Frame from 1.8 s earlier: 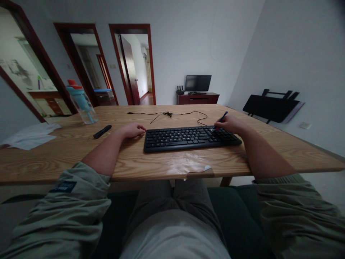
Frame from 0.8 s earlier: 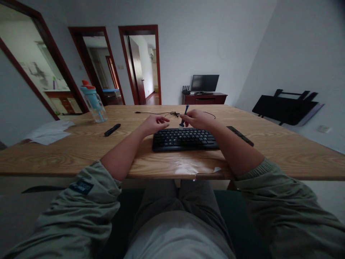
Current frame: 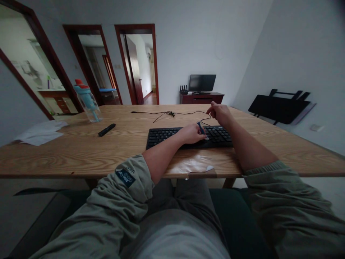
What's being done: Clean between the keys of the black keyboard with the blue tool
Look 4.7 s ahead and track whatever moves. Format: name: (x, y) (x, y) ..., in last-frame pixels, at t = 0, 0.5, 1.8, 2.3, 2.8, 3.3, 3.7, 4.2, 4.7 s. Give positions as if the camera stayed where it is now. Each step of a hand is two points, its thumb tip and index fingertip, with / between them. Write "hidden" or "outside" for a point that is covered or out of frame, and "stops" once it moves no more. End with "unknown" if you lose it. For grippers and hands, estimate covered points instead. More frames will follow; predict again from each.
small blue cleaning brush: (202, 131) (181, 130) (177, 121) (199, 126) (166, 128) (142, 119) (194, 126) (185, 124) (164, 125)
left hand: (208, 137)/(206, 138) (180, 139)/(180, 139) (180, 130)/(177, 130) (202, 133)/(198, 133) (168, 135)/(167, 135) (146, 128)/(144, 129) (199, 131)/(195, 132) (187, 132)/(186, 133) (166, 134)/(164, 133)
right hand: (211, 101)/(208, 114) (206, 108)/(206, 117) (204, 112)/(205, 118) (204, 113)/(205, 119) (202, 115)/(203, 121) stops

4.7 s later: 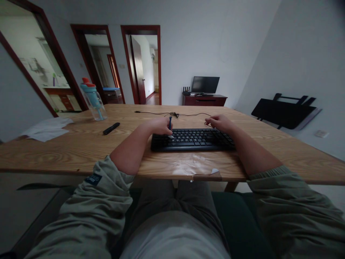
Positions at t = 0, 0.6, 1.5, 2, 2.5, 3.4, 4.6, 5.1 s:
small blue cleaning brush: (170, 126) (152, 125) (188, 124) (152, 123) (199, 119) (151, 122) (161, 130) (159, 124)
left hand: (171, 135)/(169, 133) (151, 134)/(151, 131) (189, 132)/(188, 130) (150, 131)/(151, 129) (204, 124)/(198, 125) (151, 129)/(151, 129) (160, 139)/(162, 140) (160, 132)/(158, 132)

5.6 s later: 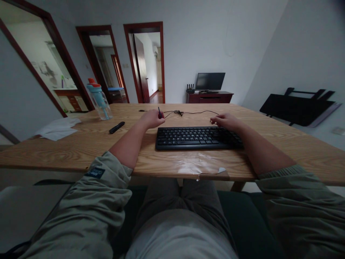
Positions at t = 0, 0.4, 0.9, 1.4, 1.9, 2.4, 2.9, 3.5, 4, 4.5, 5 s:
small blue cleaning brush: (160, 115) (173, 130) (168, 122) (165, 120) (164, 117) (166, 118) (168, 120) (169, 122) (173, 125) (170, 128) (170, 132)
left hand: (164, 121)/(164, 121) (172, 137)/(173, 139) (169, 131)/(169, 131) (166, 128)/(166, 128) (166, 124)/(167, 124) (167, 125)/(169, 125) (169, 126)/(170, 127) (169, 129)/(169, 130) (172, 132)/(172, 132) (171, 136)/(170, 137) (173, 139)/(173, 140)

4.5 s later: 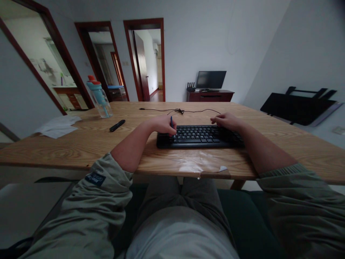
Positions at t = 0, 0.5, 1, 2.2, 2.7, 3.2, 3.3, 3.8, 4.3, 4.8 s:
small blue cleaning brush: (171, 126) (172, 130) (172, 120) (173, 131) (174, 118) (177, 117) (179, 117) (183, 119) (186, 120) (181, 115)
left hand: (173, 134)/(172, 136) (175, 137)/(175, 138) (174, 125)/(176, 125) (176, 139)/(175, 141) (178, 125)/(176, 128) (181, 129)/(181, 126) (182, 130)/(182, 127) (187, 133)/(181, 135) (153, 123)/(155, 122) (156, 128)/(158, 127)
right hand: (211, 119)/(213, 124) (212, 119)/(213, 123) (211, 119)/(212, 123) (211, 119)/(213, 123) (210, 117)/(212, 122) (177, 122)/(176, 118) (178, 121)/(179, 119) (181, 125)/(184, 124) (184, 124)/(185, 121) (180, 119)/(181, 117)

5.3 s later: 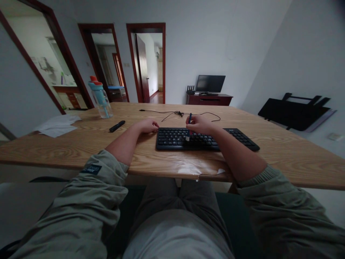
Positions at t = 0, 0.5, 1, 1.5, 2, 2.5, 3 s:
right hand: (186, 127)/(188, 127) (183, 127)/(185, 126) (186, 124)/(188, 123) (187, 121)/(188, 120) (193, 122)/(193, 124) (189, 128)/(191, 128) (188, 125)/(190, 125)

